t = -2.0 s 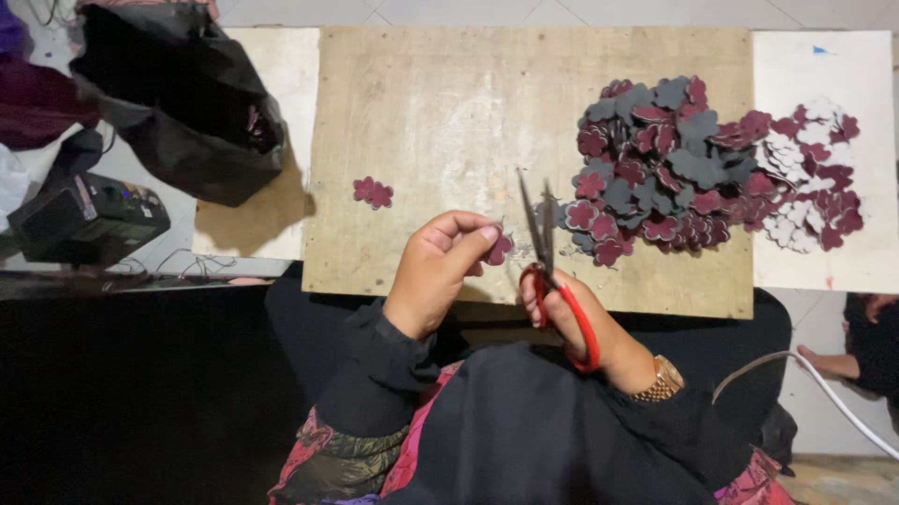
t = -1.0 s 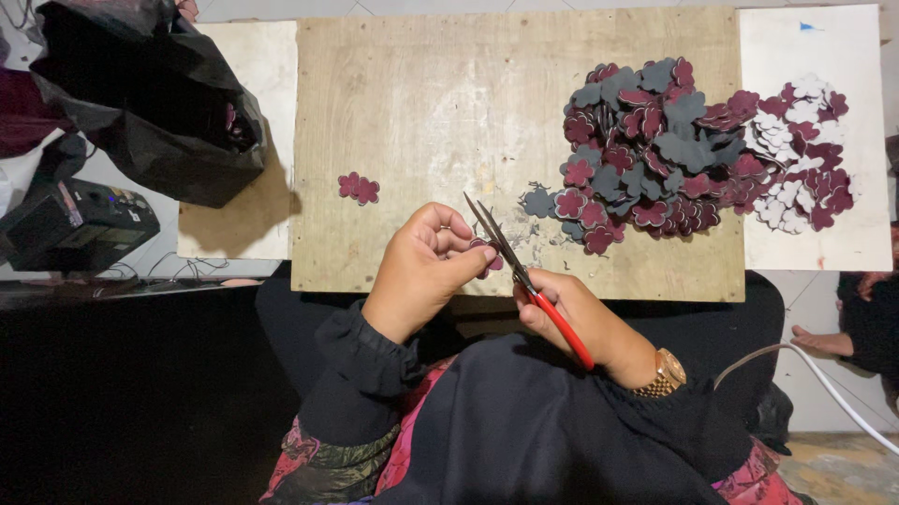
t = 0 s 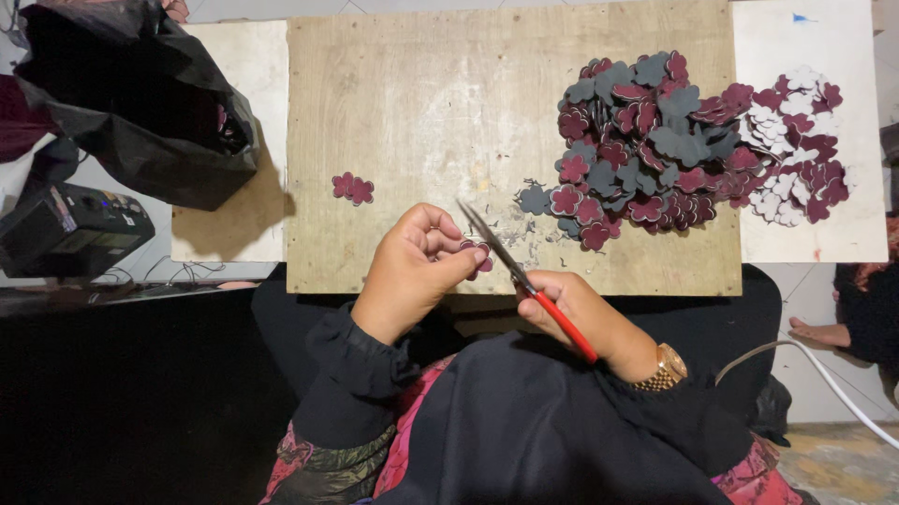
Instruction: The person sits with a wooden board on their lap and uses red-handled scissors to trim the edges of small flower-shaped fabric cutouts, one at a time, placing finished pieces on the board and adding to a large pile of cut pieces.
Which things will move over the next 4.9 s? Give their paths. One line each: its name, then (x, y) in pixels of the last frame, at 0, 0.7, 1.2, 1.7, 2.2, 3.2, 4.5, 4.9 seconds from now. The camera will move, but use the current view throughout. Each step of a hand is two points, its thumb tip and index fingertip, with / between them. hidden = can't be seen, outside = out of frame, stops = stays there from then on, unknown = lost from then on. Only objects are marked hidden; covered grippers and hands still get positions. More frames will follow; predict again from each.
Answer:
red-handled scissors: (518, 275) (548, 250) (571, 235) (645, 223) (626, 227) (624, 228) (633, 216) (566, 268)
maroon fabric flower cutout: (475, 258) (368, 179) stops
maroon fabric flower cutout: (566, 199) (566, 199) (566, 199) (566, 199) (566, 199) (560, 192) (537, 196) (546, 208)
left hand: (476, 253)/(458, 236) (369, 193)/(300, 169) (431, 204)/(380, 158) (546, 225)/(518, 170) (565, 199)/(557, 179) (548, 192)/(547, 181) (525, 206)/(521, 196) (539, 216)/(528, 209)
right hand: (515, 307)/(526, 314) (543, 271)/(538, 281) (580, 232)/(548, 263) (667, 219)/(610, 242) (619, 235)/(588, 247) (594, 228)/(584, 242) (579, 246)/(584, 236) (540, 310)/(530, 274)

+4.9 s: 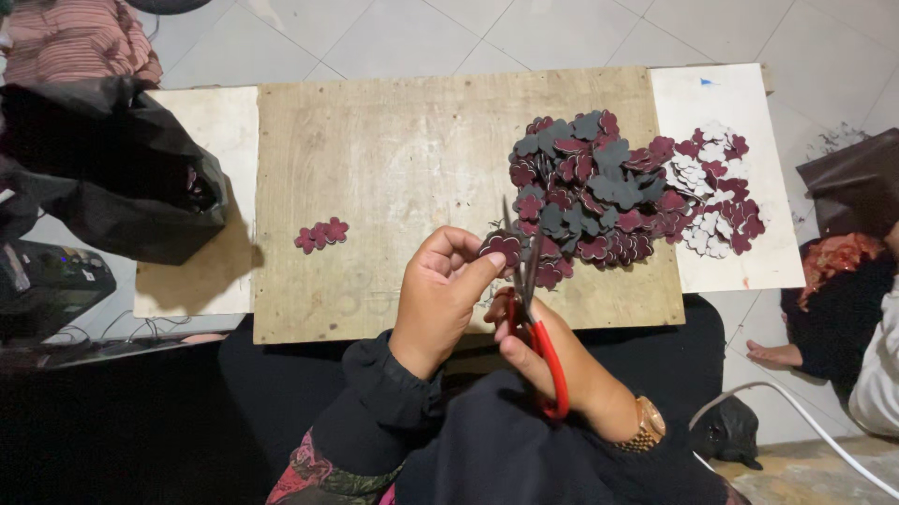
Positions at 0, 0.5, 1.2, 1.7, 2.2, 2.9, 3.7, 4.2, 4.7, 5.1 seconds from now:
maroon fabric flower cutout: (500, 251) (504, 264) (504, 255) (501, 250) (495, 247) (484, 248) (473, 259) (471, 261) (486, 276) (490, 274)
left hand: (495, 259)/(485, 252) (506, 269)/(486, 266) (508, 258)/(488, 266) (506, 256)/(488, 259) (496, 251)/(485, 255) (484, 254)/(474, 245) (470, 265)/(460, 256) (465, 264)/(458, 255) (482, 282)/(463, 263) (484, 278)/(474, 264)
right hand: (502, 346)/(493, 312) (511, 334)/(498, 301) (514, 323)/(495, 301) (523, 324)/(503, 318) (522, 323)/(504, 321) (513, 327)/(508, 333) (517, 334)/(510, 344) (509, 335)/(509, 344) (529, 350)/(497, 345) (525, 350)/(503, 342)

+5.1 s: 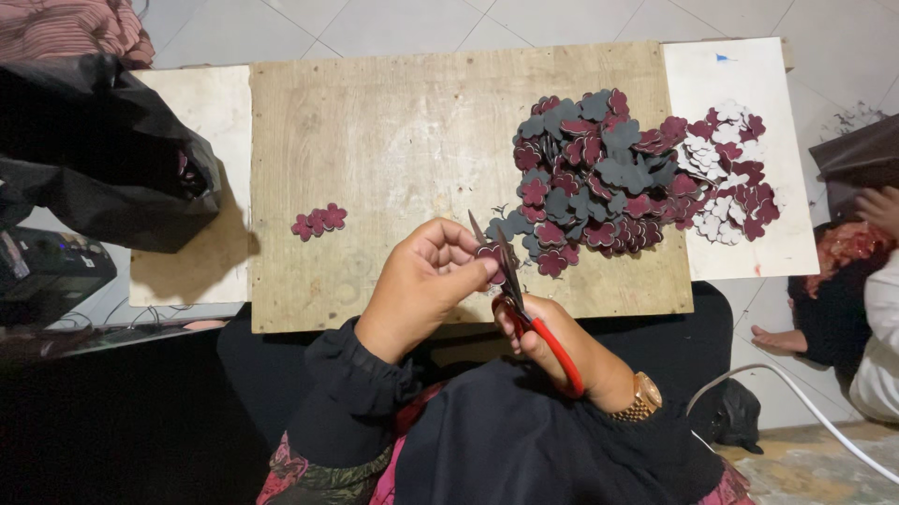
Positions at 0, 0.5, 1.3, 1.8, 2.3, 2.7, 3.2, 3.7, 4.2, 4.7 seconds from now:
red-handled scissors: (515, 300) (532, 303) (526, 292) (522, 292) (500, 287) (526, 275) (539, 272) (556, 261) (594, 269) (547, 281)
maroon fabric flower cutout: (493, 262) (517, 281) (513, 273) (502, 275) (485, 275) (486, 288) (497, 281) (506, 274) (519, 273) (505, 258)
left hand: (487, 266)/(476, 252) (508, 280)/(505, 276) (506, 271)/(504, 273) (496, 265)/(499, 258) (478, 270)/(480, 257) (489, 297)/(495, 278) (455, 241)/(476, 255) (453, 251)/(478, 261) (507, 277)/(501, 280) (500, 263)/(491, 249)
right hand: (530, 341)/(506, 331) (551, 342)/(499, 319) (533, 334)/(505, 318) (527, 335)/(518, 328) (490, 317)/(495, 324) (495, 297)/(502, 288) (507, 286)/(513, 288) (517, 280)/(523, 282) (547, 285)/(542, 289) (516, 315)/(511, 294)

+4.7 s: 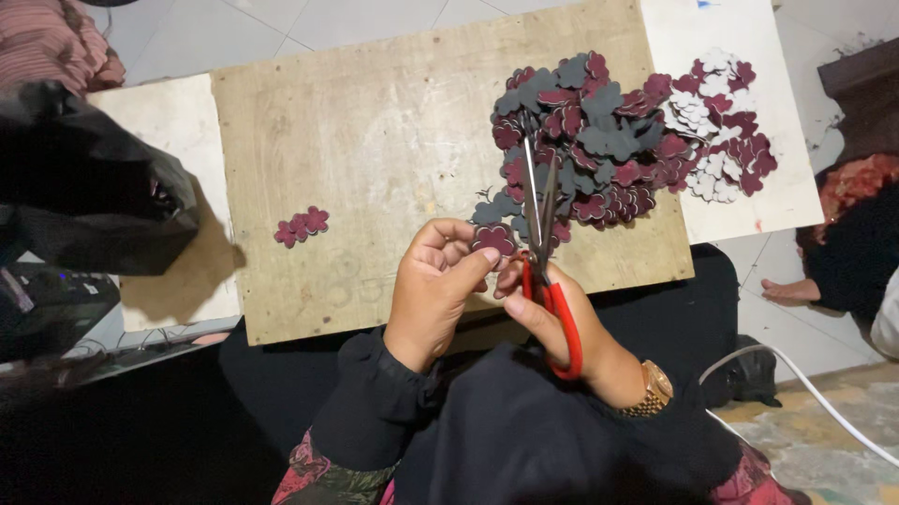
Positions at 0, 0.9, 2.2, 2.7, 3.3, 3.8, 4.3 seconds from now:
red-handled scissors: (539, 262) (517, 273) (512, 270) (507, 275) stops
maroon fabric flower cutout: (493, 244) (489, 239) (481, 236) (472, 234) (475, 232) (471, 228) (463, 225)
left hand: (488, 250)/(478, 236) (490, 240)/(482, 240) (484, 237)/(477, 240) (477, 234)/(467, 235) (481, 233)/(470, 233) (471, 229)/(464, 224) (462, 229)/(457, 221)
right hand: (511, 301)/(506, 279) (505, 312)/(490, 287) (507, 303)/(497, 302) (504, 309)/(497, 308) (505, 305)/(499, 304) (504, 304)/(503, 306) (500, 308)/(502, 312)

